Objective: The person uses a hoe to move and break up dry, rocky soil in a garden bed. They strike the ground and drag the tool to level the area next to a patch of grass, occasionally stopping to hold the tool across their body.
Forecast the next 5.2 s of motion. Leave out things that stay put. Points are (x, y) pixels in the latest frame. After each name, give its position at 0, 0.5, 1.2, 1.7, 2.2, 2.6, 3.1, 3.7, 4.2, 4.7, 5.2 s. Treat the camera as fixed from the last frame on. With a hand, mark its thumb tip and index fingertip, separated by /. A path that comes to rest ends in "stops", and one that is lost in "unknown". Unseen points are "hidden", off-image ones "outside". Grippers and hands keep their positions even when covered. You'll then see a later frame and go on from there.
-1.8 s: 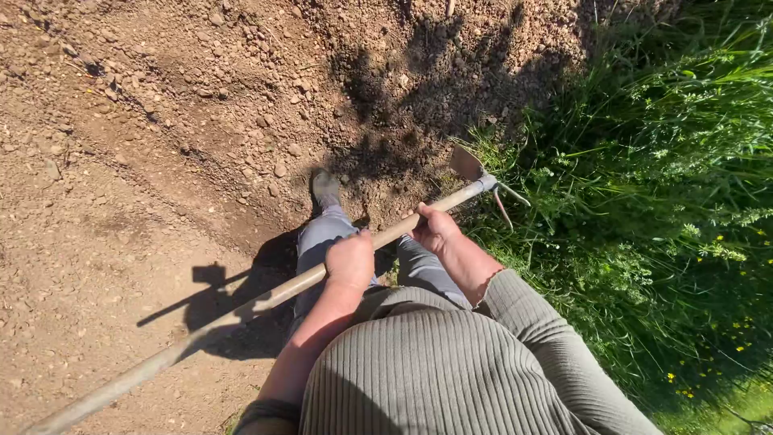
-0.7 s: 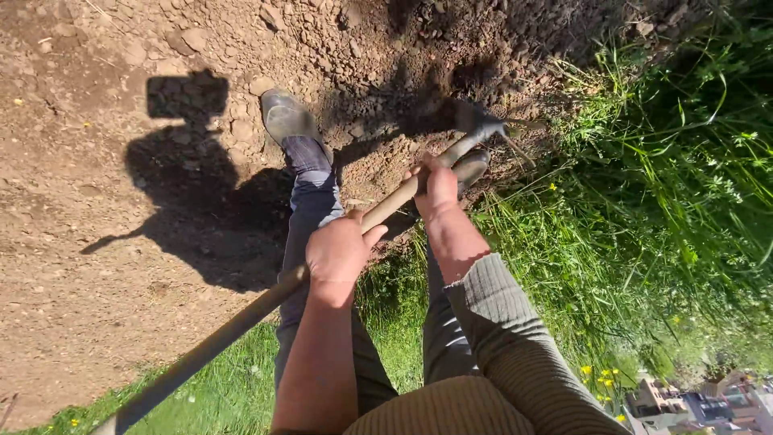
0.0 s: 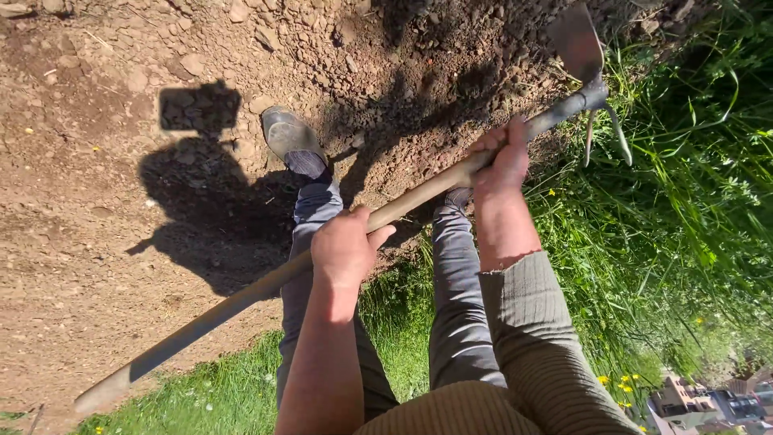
long wooden-handled hoe: (399, 207) (349, 207) (266, 159) (207, 104) (156, 30) outside (70, 296) outside hidden hidden hidden
left hand: (391, 228)/(369, 219) (310, 248)/(290, 239) (196, 229)/(176, 240) (161, 186)/(123, 190) (138, 154)/(82, 144) outside outside outside unknown
right hand: (516, 121)/(504, 134) (421, 127)/(421, 141) (342, 39)/(337, 70) outside outside outside (157, 78)/(158, 193) unknown

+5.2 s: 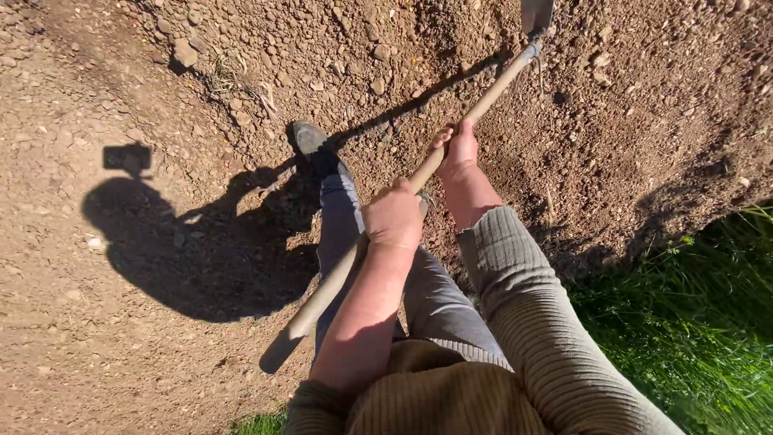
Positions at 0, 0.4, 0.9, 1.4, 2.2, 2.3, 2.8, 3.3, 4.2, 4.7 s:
long wooden-handled hoe: (424, 173) (315, 167) (334, 51) (189, 13) outside outside outside outside hidden hidden
left hand: (418, 194)/(399, 187) (303, 204)/(279, 197) (320, 74)/(304, 74) (158, 45)/(142, 34) outside outside outside outside unknown
right hand: (463, 119)/(446, 126) (358, 106)/(341, 121) outside outside outside outside unknown

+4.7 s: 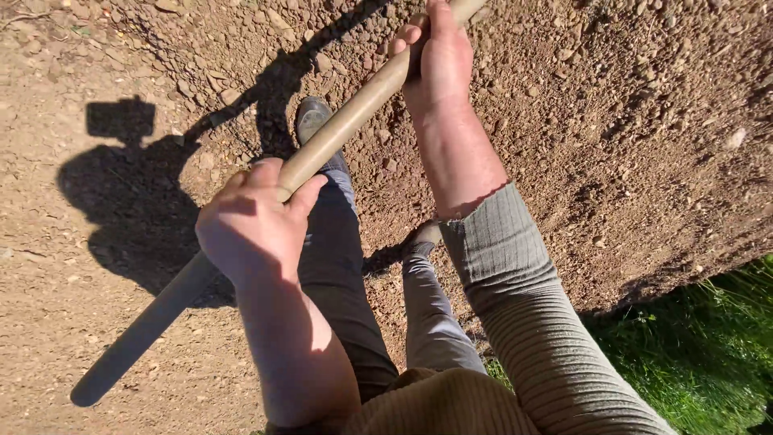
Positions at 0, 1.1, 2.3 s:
long wooden-handled hoe: (360, 108) (320, 156) (203, 11)
left hand: (321, 176)/(272, 173) (245, 241)/(228, 245) (110, 151)/outside
right hand: (428, 0)/(430, 14) (381, 62)/(373, 69) outside

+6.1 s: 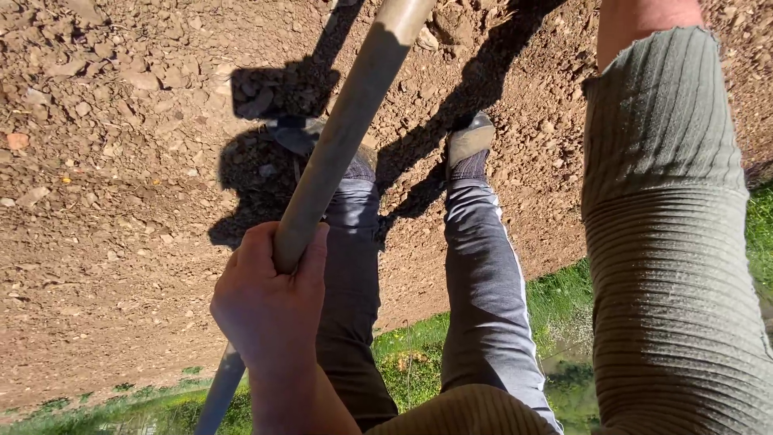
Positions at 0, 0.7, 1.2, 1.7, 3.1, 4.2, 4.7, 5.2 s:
long wooden-handled hoe: (353, 115) (357, 140) (404, 196) (329, 297) outside hidden hidden hidden
left hand: (324, 228)/(287, 238) (338, 237)/(297, 250) (373, 276)/(332, 287) (296, 390)/(263, 394) outside unknown

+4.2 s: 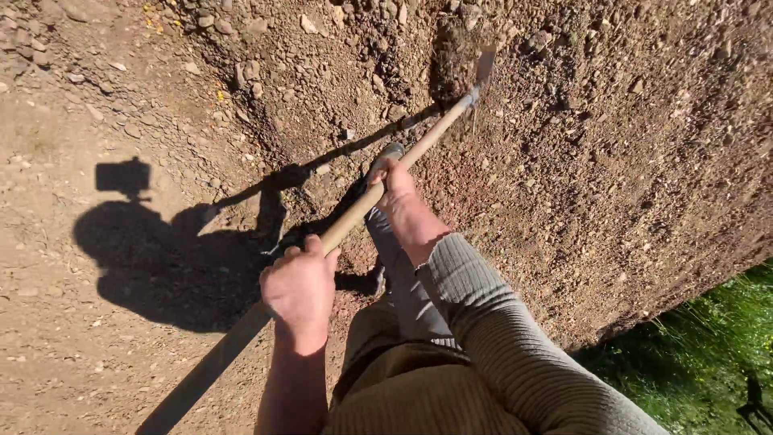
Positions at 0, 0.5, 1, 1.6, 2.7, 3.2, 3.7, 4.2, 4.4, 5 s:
long wooden-handled hoe: (356, 214) (382, 126) (259, 67) outside outside hidden hidden hidden hidden hidden
left hand: (337, 254)/(308, 244) (357, 173)/(326, 146) (201, 121)/(141, 108) outside outside unknown
right hand: (380, 164)/(384, 166) (436, 52)/(434, 57) (314, 11)/(314, 14) outside outside unknown

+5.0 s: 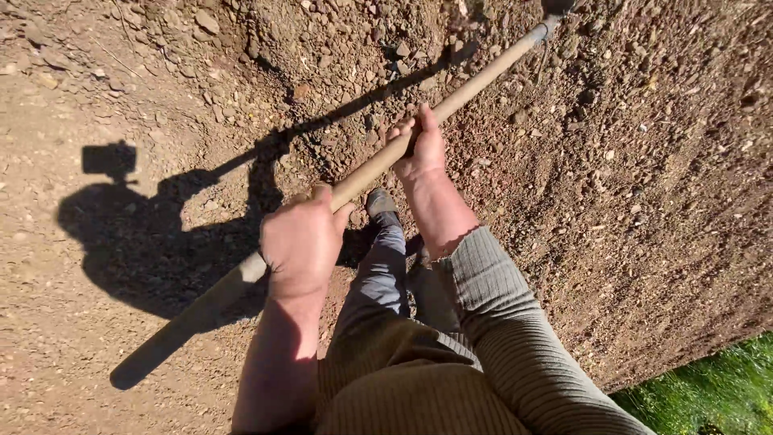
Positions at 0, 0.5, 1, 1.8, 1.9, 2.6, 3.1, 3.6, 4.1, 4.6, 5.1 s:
long wooden-handled hoe: (372, 169) (452, 105) outside outside outside outside hidden hidden hidden hidden hidden
left hand: (352, 207)/(324, 199) (429, 134)/(409, 121) outside outside outside unknown
right hand: (421, 107)/(414, 119) (520, 45)/(513, 59) outside outside outside outside unknown

